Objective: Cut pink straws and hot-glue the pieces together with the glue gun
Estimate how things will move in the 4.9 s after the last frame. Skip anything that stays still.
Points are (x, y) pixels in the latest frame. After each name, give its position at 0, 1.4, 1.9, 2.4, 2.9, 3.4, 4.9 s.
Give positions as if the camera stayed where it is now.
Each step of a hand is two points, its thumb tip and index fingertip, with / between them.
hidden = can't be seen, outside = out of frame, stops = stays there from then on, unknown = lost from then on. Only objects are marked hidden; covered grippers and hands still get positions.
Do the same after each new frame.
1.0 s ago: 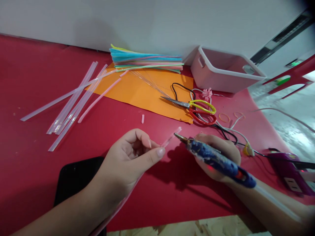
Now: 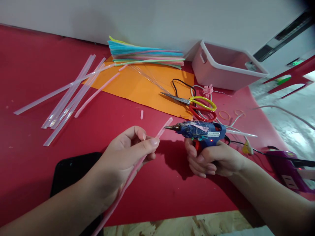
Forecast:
blue hot glue gun: (201, 132) (207, 163) (206, 161) (207, 158) (183, 141) (179, 151) (179, 151)
long pink straw: (131, 176) (132, 179) (131, 179) (129, 179) (118, 197) (166, 137) (116, 162)
red and yellow handled scissors: (191, 104) (191, 104) (191, 104) (191, 104) (191, 104) (194, 104) (200, 121)
left hand: (158, 138)/(143, 142) (160, 144)/(141, 147) (159, 143)/(140, 146) (157, 142)/(139, 146) (157, 142)/(141, 147) (160, 141)/(146, 146) (134, 116)/(123, 121)
right hand: (201, 163)/(195, 156) (191, 154)/(190, 153) (189, 152)/(190, 151) (191, 149)/(192, 149) (197, 145)/(183, 134) (209, 115)/(201, 108) (181, 136)/(203, 153)

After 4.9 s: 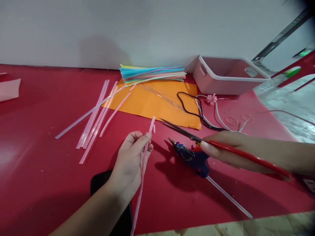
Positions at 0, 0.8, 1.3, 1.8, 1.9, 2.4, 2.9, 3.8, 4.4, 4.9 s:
long pink straw: (143, 174) (143, 175) (143, 176) (143, 177) (144, 177) (144, 177) (143, 179) (152, 182) (153, 191) (159, 182)
red and yellow handled scissors: (212, 144) (201, 147) (200, 147) (199, 147) (199, 147) (199, 147) (199, 142) (192, 113) stops
left hand: (152, 134)/(143, 138) (153, 134)/(146, 139) (153, 135)/(145, 140) (153, 134)/(146, 140) (153, 134)/(146, 140) (153, 136)/(145, 141) (155, 136)/(145, 141) (164, 141)/(153, 143) (173, 144)/(166, 147) (174, 151)/(173, 158)
right hand: (195, 149)/(217, 162) (187, 158)/(211, 164) (188, 156)/(211, 162) (184, 155)/(208, 164) (184, 154)/(207, 165) (185, 153)/(212, 163) (189, 149)/(207, 157) (201, 114)/(201, 115) (178, 146)/(180, 149) (176, 131)/(183, 135)

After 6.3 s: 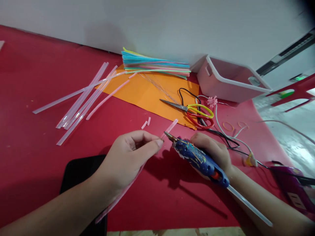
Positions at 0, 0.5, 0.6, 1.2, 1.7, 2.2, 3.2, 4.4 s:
blue hot glue gun: (199, 161) (198, 161) (199, 161) (201, 160) (201, 160) (203, 158) (207, 153) (204, 156)
long pink straw: (136, 176) (137, 176) (137, 176) (138, 177) (137, 179) (137, 179) (137, 182) (137, 182)
right hand: (188, 158)/(189, 151) (189, 160)/(187, 152) (189, 159)/(187, 151) (189, 157)/(189, 151) (188, 157)/(190, 150) (189, 158)/(191, 148) (191, 150)/(196, 145) (189, 158)/(193, 148)

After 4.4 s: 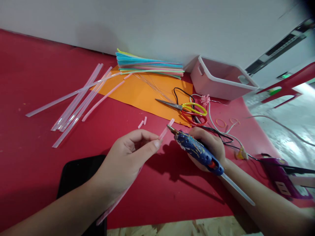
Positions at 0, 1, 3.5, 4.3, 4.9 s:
blue hot glue gun: (198, 151) (201, 149) (213, 140) (197, 160) (198, 160)
long pink straw: (135, 179) (136, 179) (166, 143) (166, 136) (166, 135)
left hand: (160, 141)/(160, 145) (161, 142)/(160, 146) (165, 148)/(164, 153) (163, 145)/(162, 147) (161, 145)/(161, 147)
right hand: (184, 154)/(187, 144) (186, 151)/(190, 143) (189, 143)/(191, 143) (188, 159)/(184, 153) (186, 159)/(185, 152)

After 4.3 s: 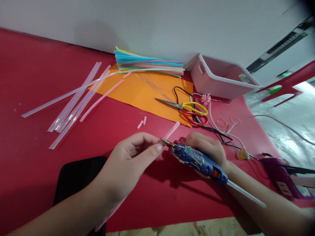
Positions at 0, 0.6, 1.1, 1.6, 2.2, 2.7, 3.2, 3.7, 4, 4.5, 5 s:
blue hot glue gun: (198, 161) (199, 161) (199, 161) (199, 160) (200, 158) (201, 157) (201, 156) (203, 154) (203, 152) (205, 155) (197, 159)
left hand: (162, 146)/(162, 148) (161, 146)/(161, 148) (161, 145)/(160, 149) (161, 147)/(160, 149) (162, 146)/(160, 149) (163, 145)/(161, 148) (163, 144)/(161, 148) (162, 146)/(160, 150) (160, 143)/(158, 149) (160, 140)/(158, 154) (160, 141)/(160, 151)
right hand: (188, 160)/(185, 154) (187, 160)/(185, 153) (187, 159)/(184, 152) (187, 159)/(185, 152) (185, 157)/(185, 150) (186, 156)/(185, 149) (186, 156)/(186, 150) (187, 153)/(188, 147) (187, 150)/(188, 146) (187, 153)/(190, 149) (188, 159)/(186, 153)

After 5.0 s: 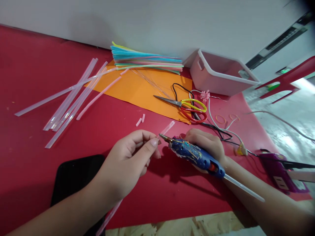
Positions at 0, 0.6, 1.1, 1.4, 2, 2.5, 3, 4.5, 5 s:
blue hot glue gun: (196, 156) (197, 157) (198, 157) (198, 155) (199, 158) (201, 155) (198, 157) (202, 153) (203, 153)

